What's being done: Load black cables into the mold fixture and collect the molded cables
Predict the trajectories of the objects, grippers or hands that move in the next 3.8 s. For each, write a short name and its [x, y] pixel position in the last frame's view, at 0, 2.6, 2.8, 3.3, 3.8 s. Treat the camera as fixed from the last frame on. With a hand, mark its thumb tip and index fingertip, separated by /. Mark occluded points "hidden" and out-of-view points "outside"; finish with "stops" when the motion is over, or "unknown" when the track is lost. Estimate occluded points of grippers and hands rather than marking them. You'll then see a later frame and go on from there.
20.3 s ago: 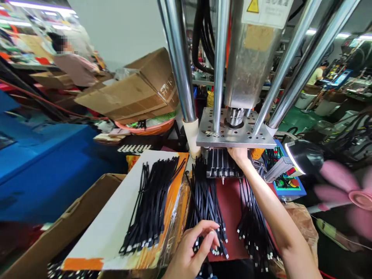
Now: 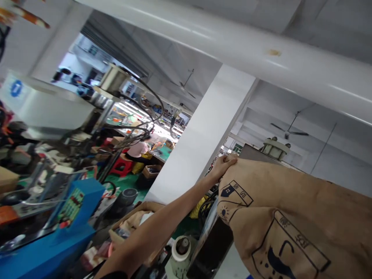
large brown paper sack: [296, 217] [286, 180] [289, 184] [297, 179] [290, 181]
left hand: [240, 158]/[235, 162] [240, 163]/[232, 169] [247, 153]/[242, 160] [263, 144]/[257, 152] [247, 178]/[245, 169]

